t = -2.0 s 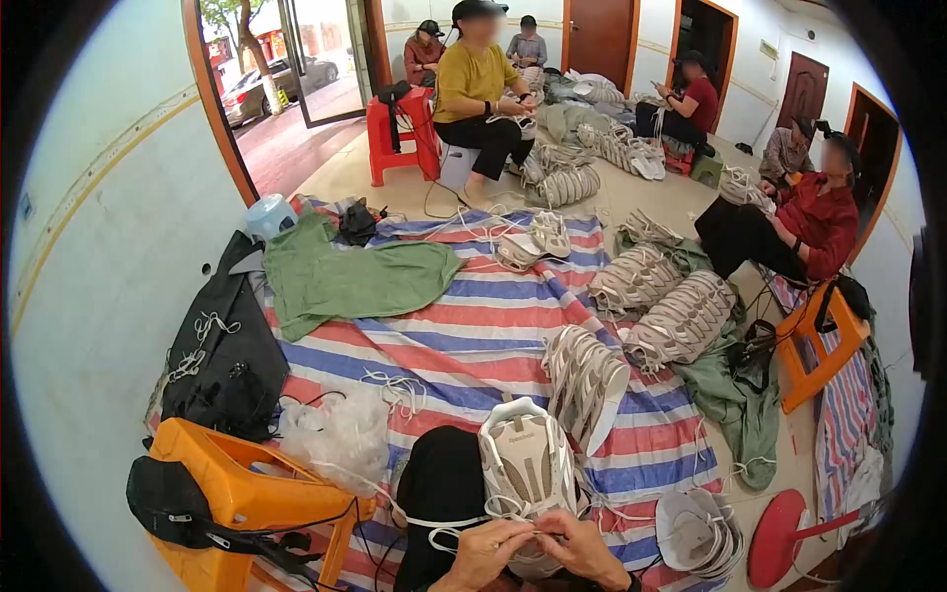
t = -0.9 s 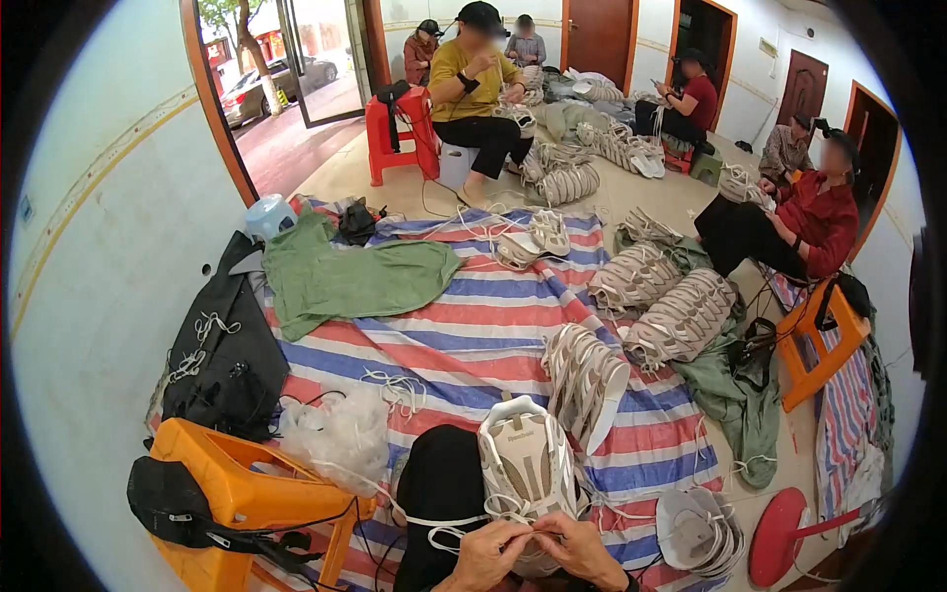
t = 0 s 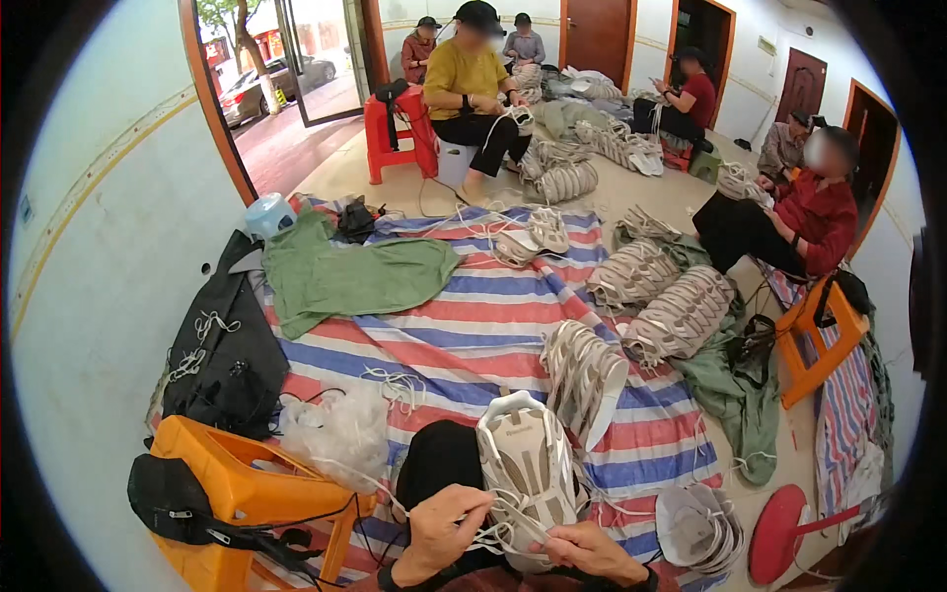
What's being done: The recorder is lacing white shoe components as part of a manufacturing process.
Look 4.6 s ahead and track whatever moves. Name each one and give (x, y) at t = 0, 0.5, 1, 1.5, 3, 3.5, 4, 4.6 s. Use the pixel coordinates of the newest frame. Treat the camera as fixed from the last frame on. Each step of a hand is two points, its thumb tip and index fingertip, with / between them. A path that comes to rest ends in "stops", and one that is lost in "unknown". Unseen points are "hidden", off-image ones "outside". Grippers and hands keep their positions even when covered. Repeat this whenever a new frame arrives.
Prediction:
white and beige shoe upper: (527, 474) (528, 478) (540, 500) stops
white shoelace: (511, 521) (487, 495) (479, 482) (498, 496) (659, 466) (719, 479) (752, 535) (775, 586)
left hand: (486, 503)/(488, 497) (379, 436)/(380, 432) (396, 442)/(404, 442) (458, 478)/(469, 471) (586, 458)/(600, 430) (538, 446)/(558, 422) (574, 467)/(583, 457) (668, 492)/(687, 448)
right hand: (548, 541)/(533, 548) (587, 546)/(581, 557) (560, 522)/(554, 489) (490, 503)/(480, 470) unknown

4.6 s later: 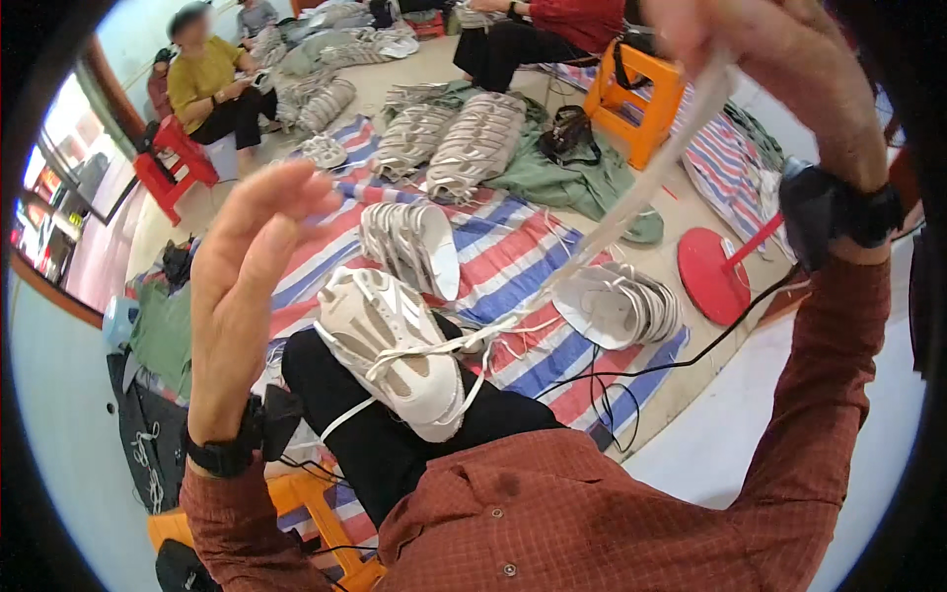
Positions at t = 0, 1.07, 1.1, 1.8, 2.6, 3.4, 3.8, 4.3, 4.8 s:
white shoelace: (592, 244) (414, 270) (417, 265) (489, 182) (344, 290) (351, 306) (359, 277) (368, 284) (374, 315)
left hand: (287, 219)/(313, 181) (336, 520)/(353, 533) (333, 518)/(349, 534) (312, 359)/(326, 385) (322, 286)/(342, 308) (331, 299)/(363, 310) (356, 304)/(374, 323) (358, 314)/(380, 331) (353, 311)/(374, 315)
right hand: (693, 10)/(676, 54) outside outside (726, 16)/(712, 10) (337, 252)/(323, 227) (329, 288)/(368, 298) (344, 238)/(374, 256) (381, 221)/(399, 239) (370, 324)/(380, 325)

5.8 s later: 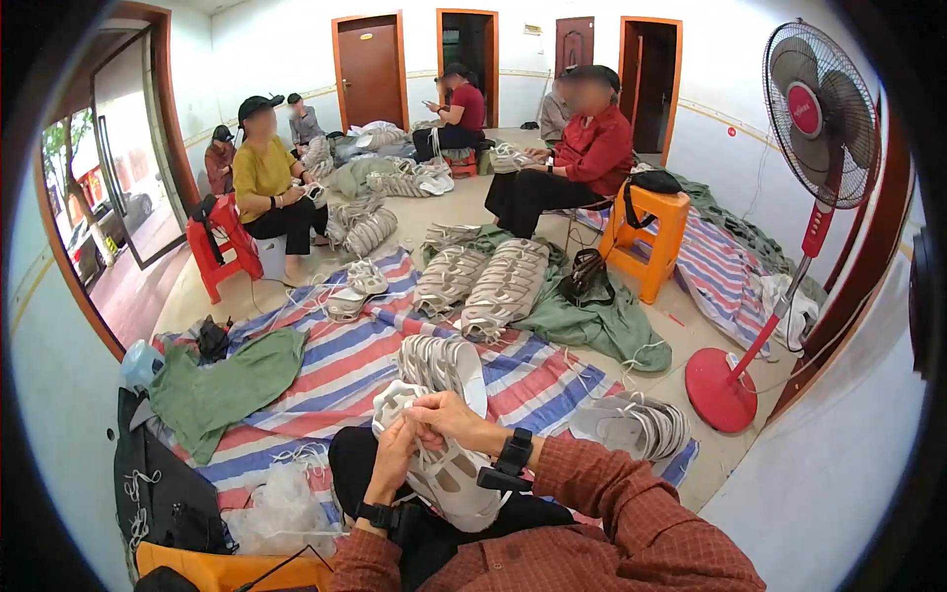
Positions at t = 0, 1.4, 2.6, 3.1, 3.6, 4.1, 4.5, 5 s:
white and beige shoe upper: (441, 462) (436, 459) (438, 457) (441, 460) (437, 459) (434, 456) (427, 442) (432, 457)
left hand: (410, 418)/(426, 428) (420, 428)/(432, 425) (420, 438)/(425, 422) (418, 442)/(419, 434) (380, 461)/(373, 452) (406, 492)/(375, 449) stops
right hand: (410, 411)/(422, 427) (435, 405)/(436, 414) (428, 411)/(431, 415) (424, 413)/(428, 418) (421, 418)/(423, 421) (421, 435)/(424, 445) stops

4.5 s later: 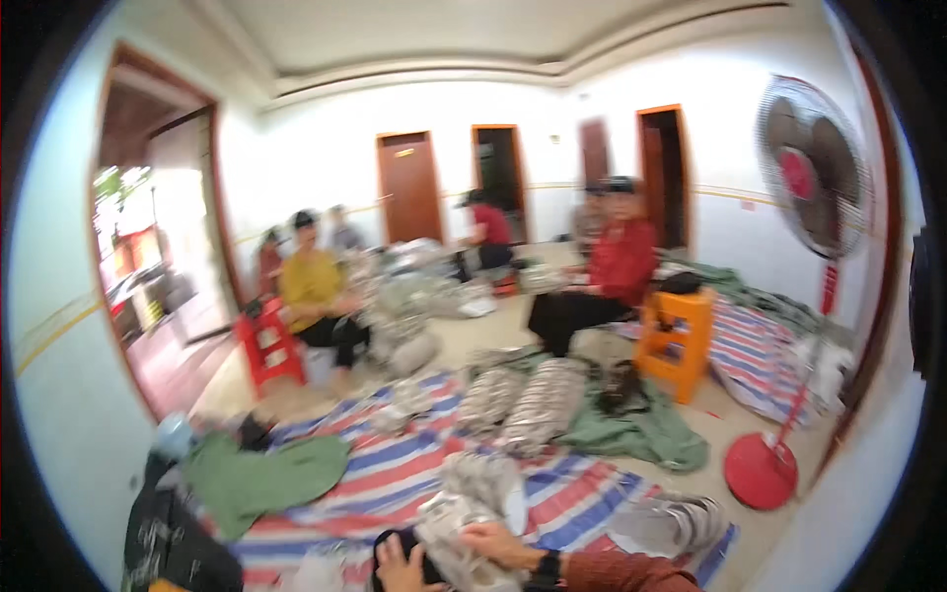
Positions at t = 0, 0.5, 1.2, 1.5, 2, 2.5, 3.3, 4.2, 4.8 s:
left hand: (445, 588)/(419, 545) (442, 590)/(416, 547) (445, 587)/(420, 547) (410, 560)/(376, 523) (352, 570)/(345, 554) (430, 583)/outside (441, 582)/outside (439, 581)/(432, 585) unknown

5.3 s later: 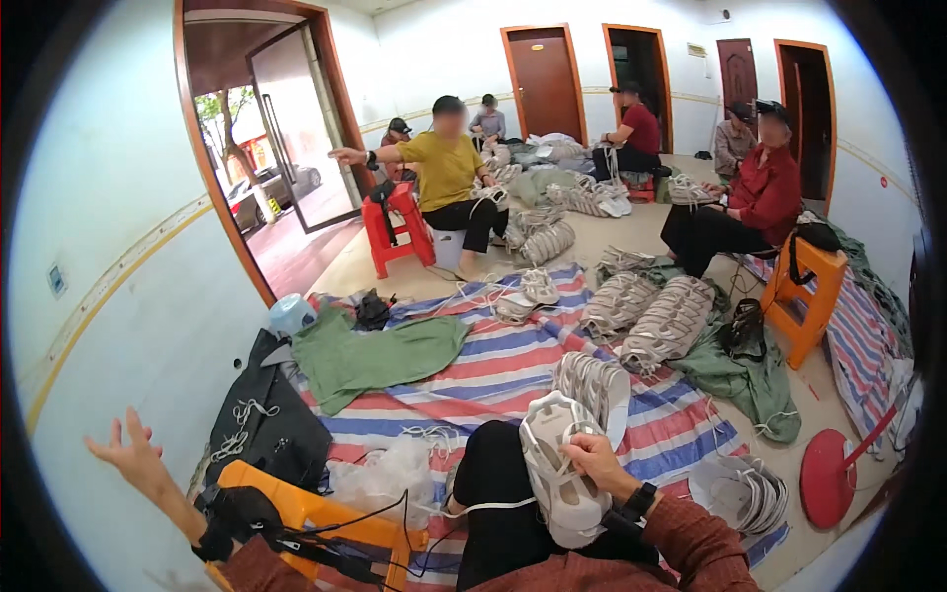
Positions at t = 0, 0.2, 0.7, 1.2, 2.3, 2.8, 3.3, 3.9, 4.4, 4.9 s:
white shoelace: (565, 460) (564, 460) (564, 460) (563, 459) (562, 458) (562, 458) (566, 458) (562, 441) stops
left hand: (126, 406)/(93, 433) (126, 415)/(95, 440) (153, 407)/(116, 418) (260, 420)/(234, 387) (390, 457)/(387, 425) (531, 499)/(531, 485) (521, 473)/(524, 472) (555, 442)/(563, 428) (565, 440)/(578, 433) (556, 451)/(557, 443)
right hand: (566, 448)/(566, 456) (564, 448)/(565, 456) (565, 448)/(566, 457) (564, 447)/(564, 457) (561, 448)/(559, 454) (561, 447)/(561, 456) (569, 440)/(567, 449) (564, 425)/(558, 432) stops

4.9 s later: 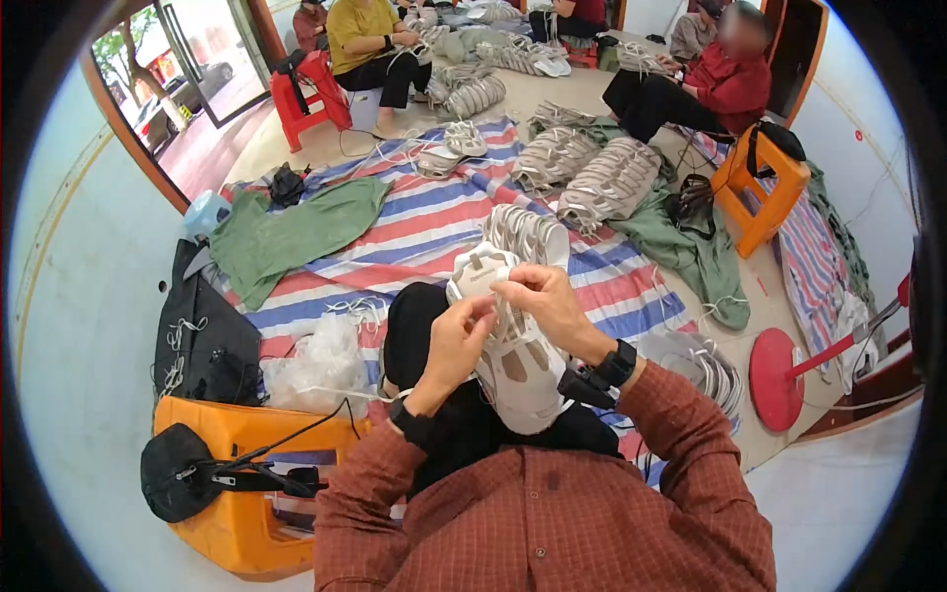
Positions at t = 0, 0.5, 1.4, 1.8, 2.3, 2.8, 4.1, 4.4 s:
left hand: (492, 317)/(492, 306) (493, 351)/(490, 340) (489, 343)/(491, 339) (494, 338)/(492, 331) (495, 334)/(495, 331) (492, 329)/(492, 318) (513, 308)/(525, 309) (499, 326)/(507, 318)
right hand: (501, 290)/(501, 296) (499, 286)/(504, 297) (498, 285)/(494, 293) (498, 288)/(493, 292) (504, 287)/(501, 296) (508, 276)/(513, 290) (515, 285)/(519, 299) (520, 279)/(530, 294)

